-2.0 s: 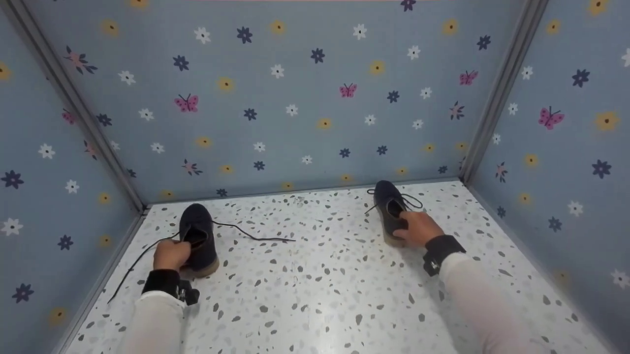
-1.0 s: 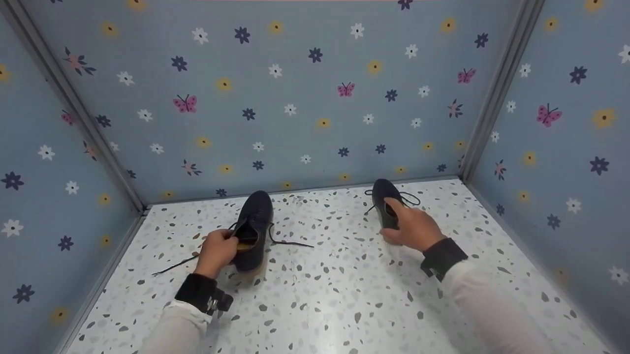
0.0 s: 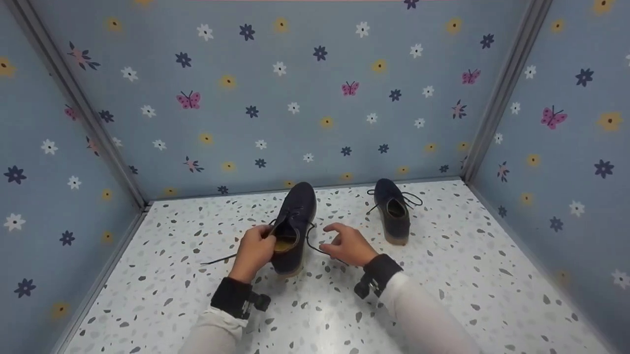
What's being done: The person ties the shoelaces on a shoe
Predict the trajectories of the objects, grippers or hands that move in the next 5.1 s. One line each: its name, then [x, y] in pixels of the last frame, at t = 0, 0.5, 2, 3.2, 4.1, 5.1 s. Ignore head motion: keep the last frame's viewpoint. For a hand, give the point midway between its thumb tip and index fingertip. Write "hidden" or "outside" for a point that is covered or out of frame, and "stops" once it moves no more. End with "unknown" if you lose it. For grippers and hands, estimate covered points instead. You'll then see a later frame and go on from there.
dark navy lace-up shoe: [293, 228] [302, 230] [307, 241] [327, 264] stops
left hand: [267, 227] [275, 229] [281, 239] [308, 259] [304, 250] [287, 236]
right hand: [314, 234] [308, 231] [359, 207] [371, 211] stops

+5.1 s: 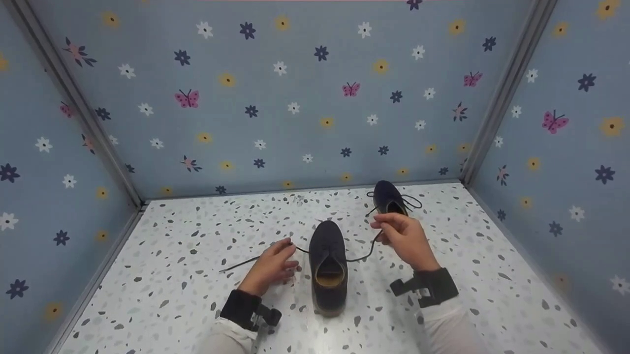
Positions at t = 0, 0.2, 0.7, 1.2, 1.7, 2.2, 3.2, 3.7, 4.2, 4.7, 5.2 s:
left hand: [286, 238] [286, 235] [283, 239] [285, 245] [284, 243] [286, 232] [330, 214] [327, 223] stops
right hand: [370, 217] [371, 217] [371, 217] [376, 217] [371, 224] [372, 223] [373, 221] [372, 222] [371, 220] [363, 210] [349, 196]

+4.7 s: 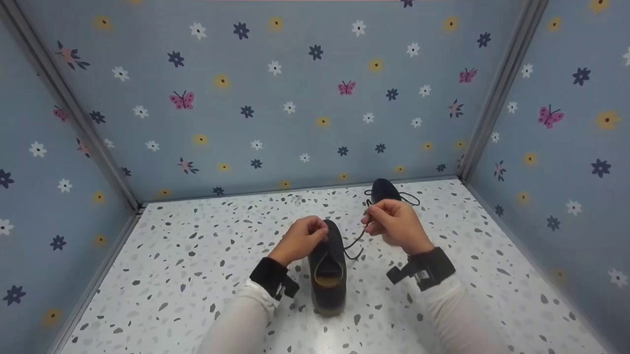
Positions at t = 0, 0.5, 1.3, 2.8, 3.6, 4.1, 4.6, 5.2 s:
right hand: [360, 208] [346, 194] [320, 182] [324, 188] [344, 217] [334, 241] [347, 238] [364, 236]

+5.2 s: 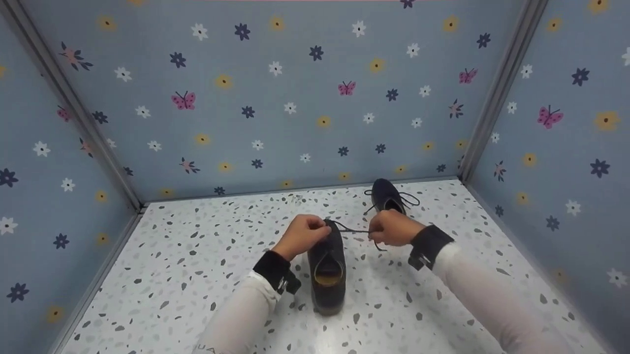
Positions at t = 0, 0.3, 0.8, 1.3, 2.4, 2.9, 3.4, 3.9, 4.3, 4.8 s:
left hand: [322, 226] [320, 224] [319, 223] [319, 223] [317, 224] [315, 225] [311, 232] stops
right hand: [364, 235] [365, 232] [357, 222] [339, 225] [331, 248] [328, 245] [334, 244] [339, 221] [330, 221] [320, 228]

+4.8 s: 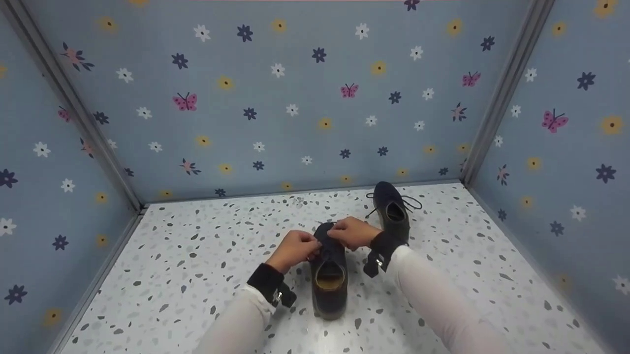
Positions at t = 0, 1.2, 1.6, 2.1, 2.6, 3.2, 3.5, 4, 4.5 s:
left hand: [313, 240] [313, 241] [315, 240] [313, 238] [313, 240] [311, 229] [307, 225] [301, 218] [300, 214]
right hand: [322, 231] [338, 209] [340, 201] [332, 214] [333, 220] [341, 220] [342, 222] [343, 219] [334, 214]

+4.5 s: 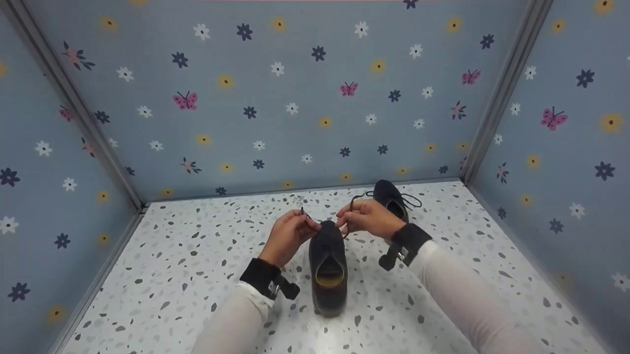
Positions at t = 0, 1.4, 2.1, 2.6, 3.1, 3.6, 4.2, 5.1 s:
left hand: [299, 212] [282, 221] [277, 226] [278, 231] [278, 235] [279, 235] [283, 232] [290, 241]
right hand: [334, 212] [373, 205] [381, 209] [384, 210] [389, 211] [388, 211] [382, 210] [375, 213]

